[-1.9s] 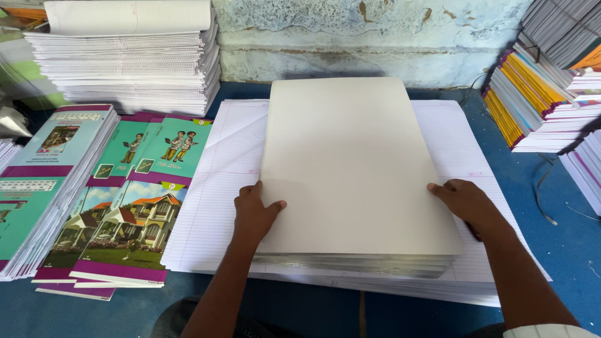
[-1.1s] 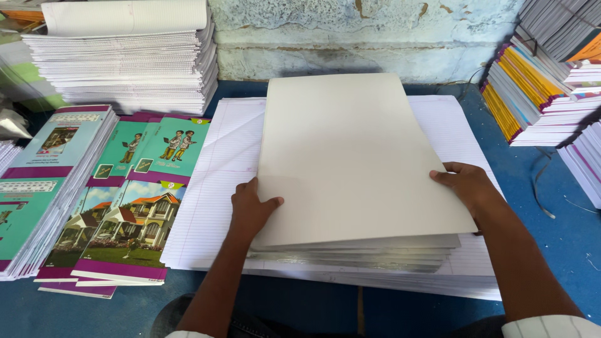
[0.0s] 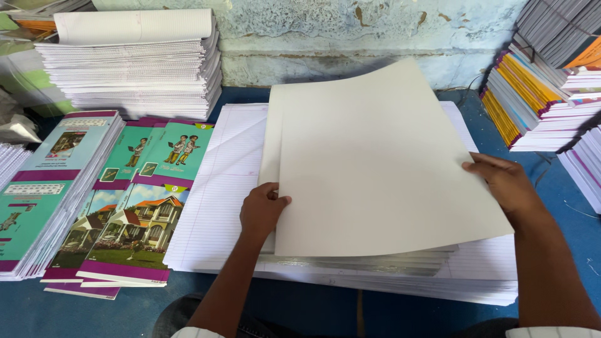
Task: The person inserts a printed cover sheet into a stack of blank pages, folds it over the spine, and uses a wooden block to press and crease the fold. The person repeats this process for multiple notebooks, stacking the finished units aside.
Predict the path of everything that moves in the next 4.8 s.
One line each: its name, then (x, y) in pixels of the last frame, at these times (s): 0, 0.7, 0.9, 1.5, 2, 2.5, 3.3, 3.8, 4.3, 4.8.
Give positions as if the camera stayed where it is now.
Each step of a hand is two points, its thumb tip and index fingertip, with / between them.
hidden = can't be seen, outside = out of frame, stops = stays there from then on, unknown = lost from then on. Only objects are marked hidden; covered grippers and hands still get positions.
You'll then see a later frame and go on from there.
teal and purple printed cover sheet: (374, 164) (396, 170) (396, 170) (379, 170) (377, 167) (364, 155) (354, 153) (349, 153) (346, 155) (344, 156)
left hand: (289, 200)/(277, 188) (311, 203)/(297, 190) (312, 205)/(300, 195) (314, 206)/(301, 201) (316, 204)/(328, 184) (333, 159)/(332, 174) (325, 161)/(322, 169) (315, 162)/(311, 170) (314, 173)/(293, 166) (312, 173)/(294, 165)
right hand: (466, 168)/(465, 159) (492, 152)/(484, 142) (484, 148)/(475, 137) (444, 163)/(434, 136) (390, 174)/(391, 149) (350, 190)/(353, 163) (358, 166)/(366, 143) (347, 153)/(362, 126) (340, 162)/(352, 132) (339, 164)/(351, 133)

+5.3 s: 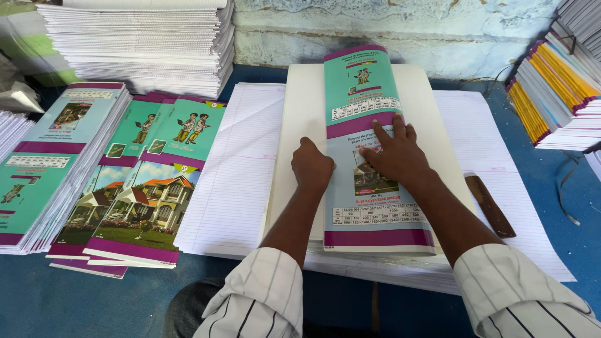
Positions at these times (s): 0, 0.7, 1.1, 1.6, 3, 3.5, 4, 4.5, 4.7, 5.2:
teal and purple printed cover sheet: (368, 146) (368, 146) (368, 147) (368, 146) (366, 140) (368, 139) (368, 137) (368, 133) stops
left hand: (332, 163)/(314, 152) (333, 161)/(331, 157) (346, 168)/(340, 157) (346, 161)/(353, 140) (350, 180)/(349, 144) (365, 183)/(349, 147) (367, 181)/(349, 143) (365, 177)/(350, 135) (364, 178)/(349, 136) (364, 177)/(349, 140)
right hand: (361, 154)/(375, 122) (359, 155)/(374, 123) (360, 157)/(374, 124) (369, 146)/(379, 121) (365, 152)/(385, 122) (364, 153)/(385, 121) (364, 151)/(385, 120) (362, 146)/(387, 117) (371, 139)/(389, 119) (422, 137)/(431, 129)

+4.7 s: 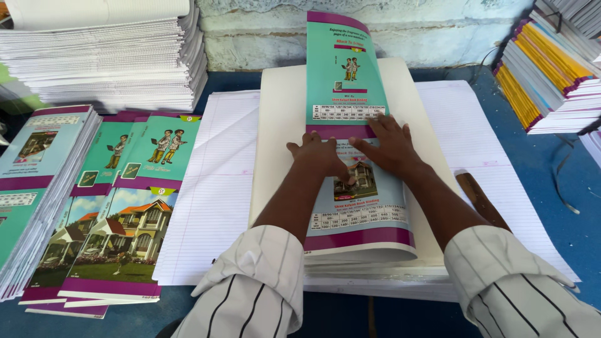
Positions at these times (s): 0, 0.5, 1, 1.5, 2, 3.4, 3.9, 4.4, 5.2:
flat dark wooden block: (482, 204) (482, 204) (482, 204) (483, 207) (487, 183) (410, 161) (405, 165) (400, 148) (395, 117)
left hand: (348, 187)/(330, 142) (349, 185)/(331, 146) (345, 185)/(342, 142) stops
right hand: (353, 143)/(371, 119) (406, 138)/(416, 127) (459, 168)/(468, 160) (475, 205)/(484, 198) (479, 180)/(485, 177) (412, 163)/(402, 139) (401, 167)/(395, 146) (399, 152)/(394, 133) (394, 123)/(392, 105)

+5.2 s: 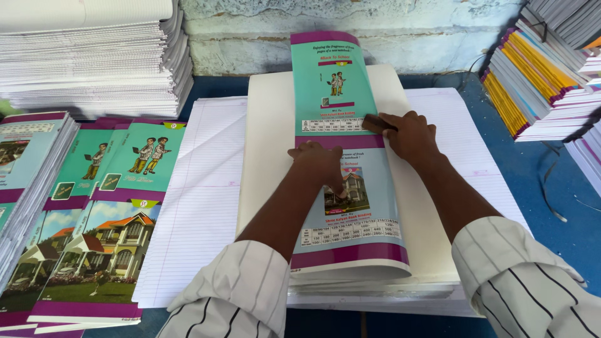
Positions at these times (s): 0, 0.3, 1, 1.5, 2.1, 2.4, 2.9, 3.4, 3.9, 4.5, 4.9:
flat dark wooden block: (387, 129) (384, 122) (381, 106) (378, 95) (374, 85) (373, 81) (373, 79) (376, 90) (378, 109) (377, 128) (380, 139)
right hand: (385, 133)/(383, 115) (383, 126)/(381, 108) (379, 110)/(379, 94) (375, 99)/(377, 82) (372, 88)/(376, 72) (370, 84)/(375, 69) (369, 80)/(376, 75) (372, 94)/(378, 78) (373, 110)/(377, 94) (373, 132)/(374, 114) (375, 145)/(376, 126)

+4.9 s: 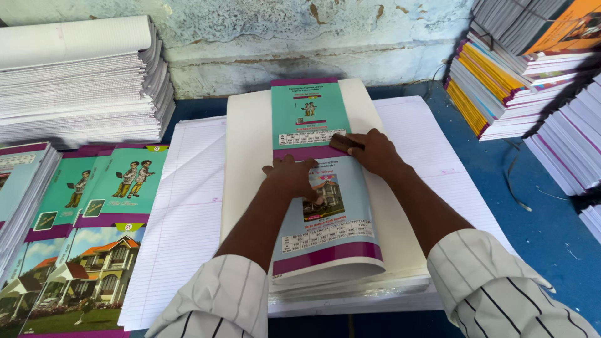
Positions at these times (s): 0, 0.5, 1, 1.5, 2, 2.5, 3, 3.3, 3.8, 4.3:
flat dark wooden block: (354, 146) (355, 161) (355, 163) (357, 169) (362, 184) (369, 196) (373, 211) (377, 219) (385, 234) (388, 246)
right hand: (350, 152)/(350, 135) (351, 167)/(348, 148) (351, 168)/(348, 151) (352, 174)/(350, 155) (358, 190)/(352, 171) (365, 202)/(356, 186) (370, 217)/(357, 199) (374, 226)/(360, 207) (380, 241)/(366, 224) (387, 253)/(370, 239)

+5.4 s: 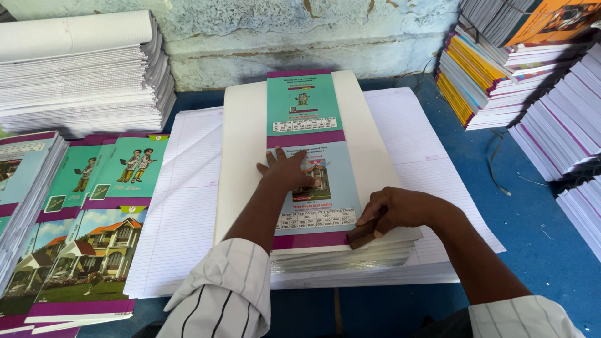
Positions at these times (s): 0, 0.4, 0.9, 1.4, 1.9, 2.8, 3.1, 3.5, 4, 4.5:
flat dark wooden block: (373, 228) (375, 226) (405, 190) (432, 199) stops
left hand: (319, 186)/(303, 151) (319, 187)/(303, 152) (319, 188)/(302, 151) (319, 187)/(303, 152) (319, 188)/(301, 152) (319, 183)/(300, 155) (321, 181)/(300, 156) (322, 179)/(298, 155) (321, 180)/(296, 159) (361, 160)/(313, 142)
right hand: (378, 237)/(361, 227) (380, 235)/(364, 226) (398, 193)/(389, 176) (431, 195)/(429, 182) (425, 155)/(426, 162) (364, 159)/(361, 177) (376, 152)/(359, 172) (352, 170)/(353, 182) (361, 168)/(356, 175) (362, 169)/(340, 164)

